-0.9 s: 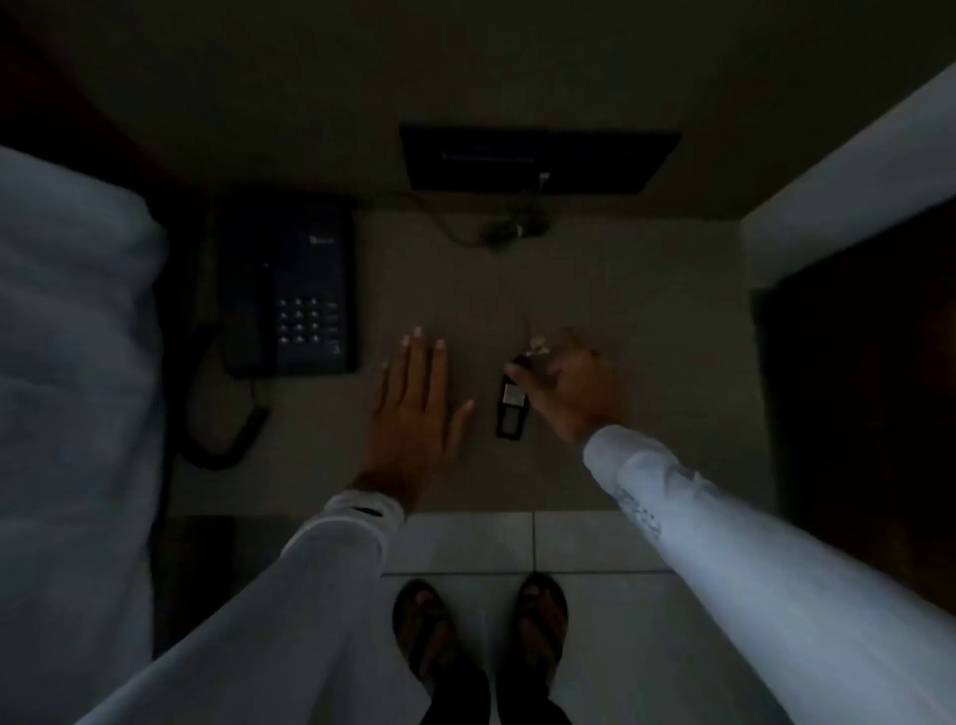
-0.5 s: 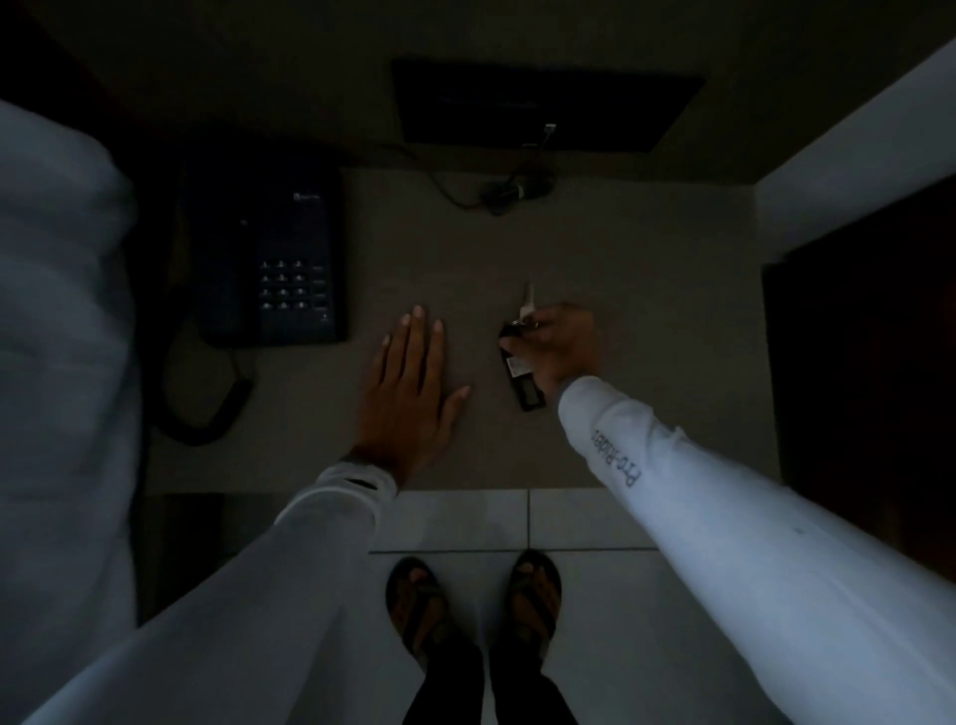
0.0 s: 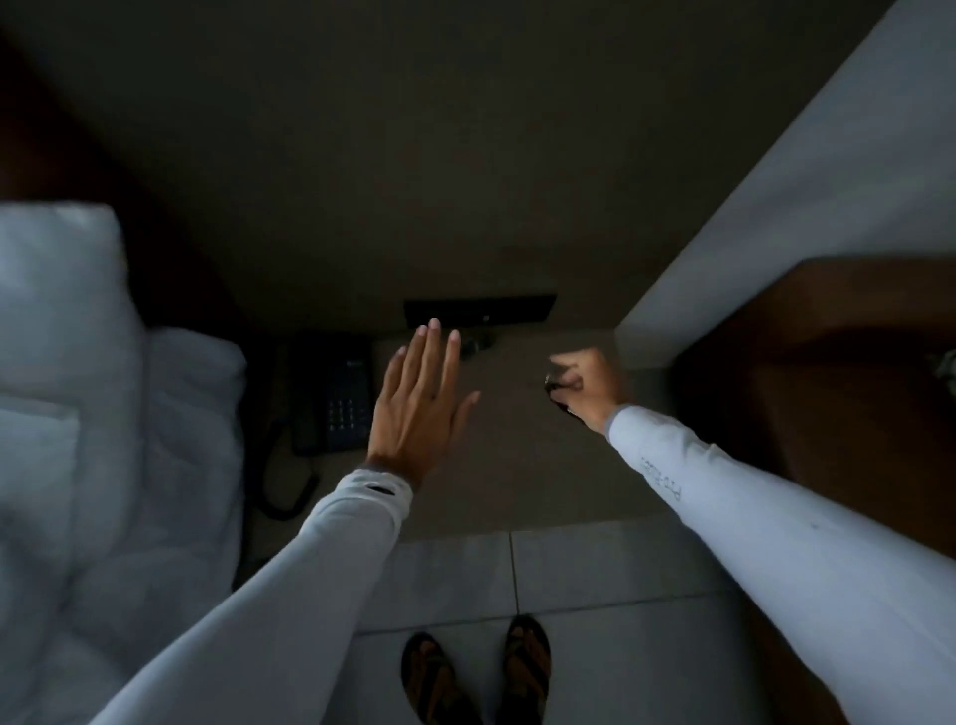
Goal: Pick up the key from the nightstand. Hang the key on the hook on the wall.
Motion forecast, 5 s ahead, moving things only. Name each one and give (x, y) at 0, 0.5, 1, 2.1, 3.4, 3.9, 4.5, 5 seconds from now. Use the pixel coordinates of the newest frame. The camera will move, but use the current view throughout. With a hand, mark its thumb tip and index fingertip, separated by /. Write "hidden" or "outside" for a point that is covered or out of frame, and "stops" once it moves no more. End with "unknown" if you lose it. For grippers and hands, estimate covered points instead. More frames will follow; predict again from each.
key with black fob: (560, 393) outside hidden hidden hidden hidden hidden hidden
left hand: (474, 387)/(446, 332) outside unknown
right hand: (554, 397)/(555, 363) outside unknown

